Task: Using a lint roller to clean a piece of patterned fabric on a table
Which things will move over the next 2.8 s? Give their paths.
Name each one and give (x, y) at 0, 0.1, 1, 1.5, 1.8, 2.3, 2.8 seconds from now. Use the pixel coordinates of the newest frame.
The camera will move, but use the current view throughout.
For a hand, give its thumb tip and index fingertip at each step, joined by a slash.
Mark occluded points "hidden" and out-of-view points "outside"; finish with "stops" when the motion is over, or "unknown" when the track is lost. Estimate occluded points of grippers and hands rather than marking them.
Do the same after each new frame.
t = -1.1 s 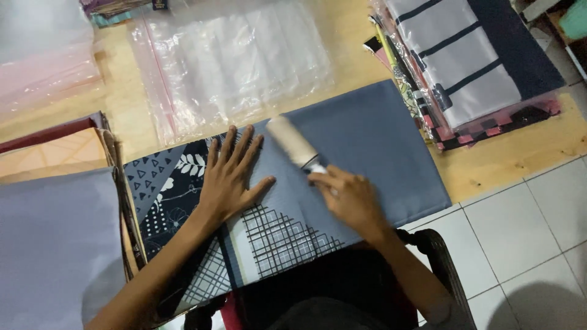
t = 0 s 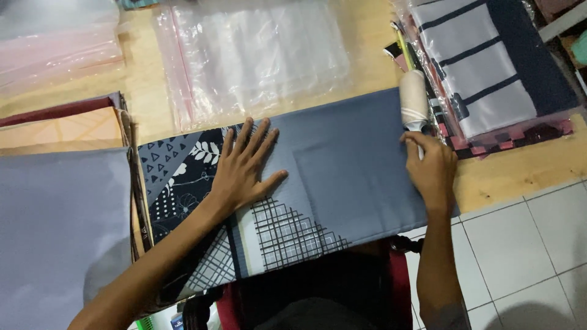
beige lint roller with white handle: (414, 105) (400, 108) (328, 148) (424, 117) (323, 180) (391, 168) (447, 186)
left hand: (288, 174)/(278, 131) (286, 174)/(277, 132) (291, 176)/(282, 133) (292, 180)/(283, 136) (293, 185)/(282, 137) (294, 190)/(282, 137) (303, 189)/(292, 136)
right hand: (408, 143)/(399, 141) (392, 149)/(384, 148) (349, 188)/(340, 187) (416, 154)/(407, 151) (350, 217)/(339, 213) (389, 218)/(382, 215) (442, 229)/(429, 225)

